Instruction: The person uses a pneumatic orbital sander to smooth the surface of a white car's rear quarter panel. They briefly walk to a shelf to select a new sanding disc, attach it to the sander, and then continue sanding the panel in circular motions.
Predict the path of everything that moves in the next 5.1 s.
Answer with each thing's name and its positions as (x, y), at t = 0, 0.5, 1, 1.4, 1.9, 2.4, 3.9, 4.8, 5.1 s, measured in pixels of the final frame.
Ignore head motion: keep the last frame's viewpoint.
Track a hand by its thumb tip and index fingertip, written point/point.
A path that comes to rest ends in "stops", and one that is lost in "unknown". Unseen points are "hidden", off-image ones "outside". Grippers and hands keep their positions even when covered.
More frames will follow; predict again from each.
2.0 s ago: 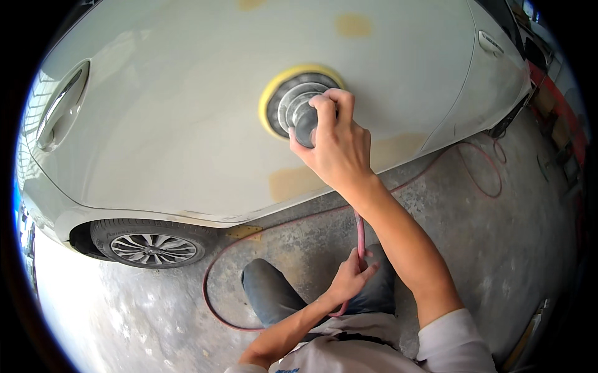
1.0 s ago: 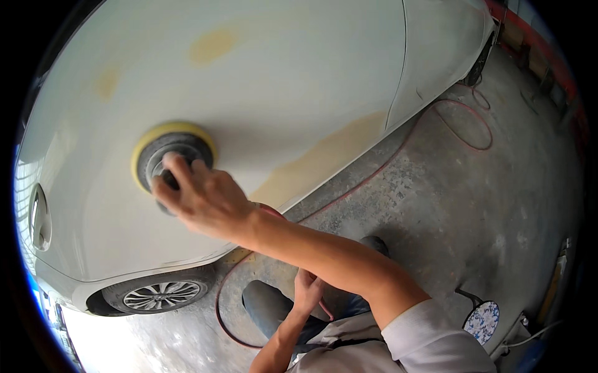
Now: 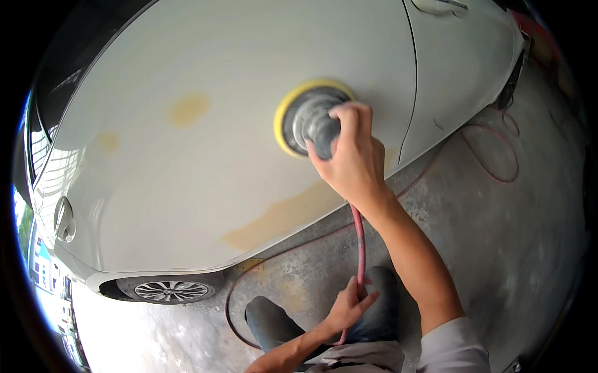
pneumatic orbital sander with yellow pad: (316, 119) (330, 41) (375, 28) (280, 47) (133, 142) (114, 201) (131, 220) (165, 212) (213, 252)
red air hose: (362, 256) (383, 221) (404, 206) (378, 217) (297, 259) (244, 305) (248, 297) (251, 292) (270, 318)
left hand: (377, 294)/(366, 283) (404, 264)/(394, 254) (417, 252)/(407, 239) (395, 265)/(385, 254) (315, 306)/(311, 289) (251, 340)/(253, 325) (260, 319)/(259, 306) (263, 319)/(262, 309) (275, 338)/(277, 336)
right hand: (313, 143)/(333, 111) (330, 56)/(357, 25) (376, 37)/(399, 14) (285, 66)/(302, 24) (145, 156)/(132, 123) (125, 215)/(111, 194) (144, 227)/(125, 215) (173, 227)/(167, 215) (218, 259)/(223, 240)

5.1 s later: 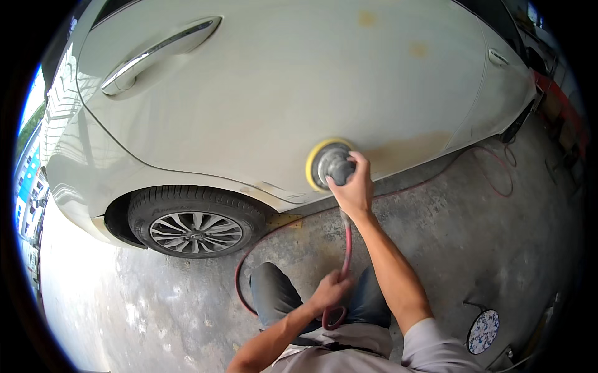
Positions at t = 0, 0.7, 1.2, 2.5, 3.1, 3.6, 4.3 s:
pneumatic orbital sander with yellow pad: (333, 165) (377, 218) (363, 227) (267, 135) (261, 123) (232, 170) (241, 145)
red air hose: (348, 256) (329, 313) (323, 314) (339, 285) (327, 261) (325, 297) (331, 269)
left hand: (354, 278)/(349, 279) (372, 233)/(345, 199) (339, 224)/(334, 205) (338, 209)/(331, 200) (332, 193)/(324, 181) (310, 218)/(305, 211) (325, 208)/(317, 199)
right hand: (332, 175)/(356, 152) (397, 218)/(374, 201) (373, 223)/(352, 208) (270, 163)/(277, 132) (262, 144)/(270, 117) (242, 196)/(233, 171) (255, 170)/(245, 138)

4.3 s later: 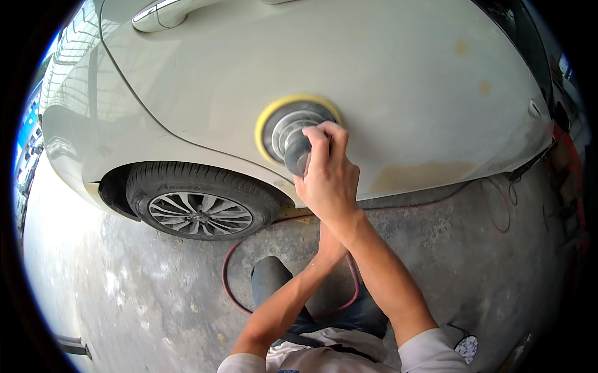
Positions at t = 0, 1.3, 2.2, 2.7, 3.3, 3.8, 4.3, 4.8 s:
pneumatic orbital sander with yellow pad: (297, 136) (350, 209) (300, 197) (277, 188) (285, 174) (379, 85) (420, 67) (387, 41)
red air hose: (356, 282) (351, 302) (337, 284) (299, 334) (318, 329) (388, 267) (409, 236) (416, 229)
white car rear door: (346, 79) (342, 78) (352, 104) (348, 105) (366, 108) (320, 73) (355, 81) (348, 89)
left hand: (361, 220)/(352, 208) (238, 14)/outside (271, 9)/(212, 6) (276, 6)/(214, 2) (275, 8)/(211, 13) outside/(206, 13) outside/(205, 11) outside/(204, 11)
right hand: (303, 167)/(309, 130) (346, 226)/(372, 210) (292, 212)/(320, 205) (269, 207)/(297, 196) (276, 199)/(299, 179) (373, 105)/(407, 82) (414, 85)/(446, 69) (390, 63)/(422, 37)

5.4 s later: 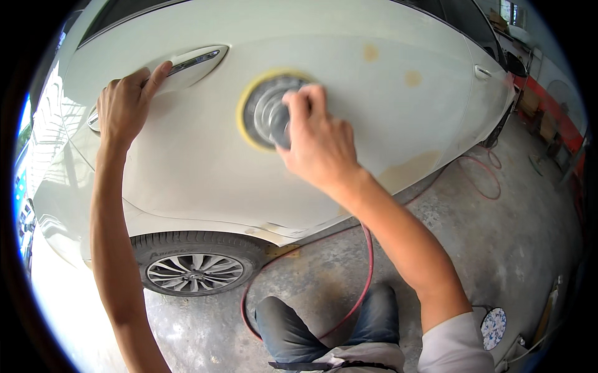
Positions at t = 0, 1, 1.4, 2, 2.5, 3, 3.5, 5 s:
pneumatic orbital sander with yellow pad: (276, 112) (347, 95) (335, 104) (312, 112) (369, 191) (324, 105) (314, 116) (329, 52)
red air hose: (371, 259) (382, 242) (382, 241) (385, 243) (394, 265) (395, 257) (381, 248) (371, 180)
white car rear door: (266, 157) (291, 121) (290, 123) (274, 121) (282, 118) stops
left hand: (168, 65)/(139, 100) (162, 67)/(141, 93) (163, 66)/(141, 96) (157, 79)/(150, 69) (322, 124)/(323, 86) (360, 213)/(359, 195) (368, 212)/(370, 203) (377, 197)/(368, 179)
right hand: (286, 138)/(295, 103) (350, 110)/(373, 81) (339, 124)/(358, 92) (322, 145)/(333, 111) (364, 206)/(387, 181) (324, 134)/(341, 103) (317, 142)/(332, 108) (334, 42)/(362, 14)

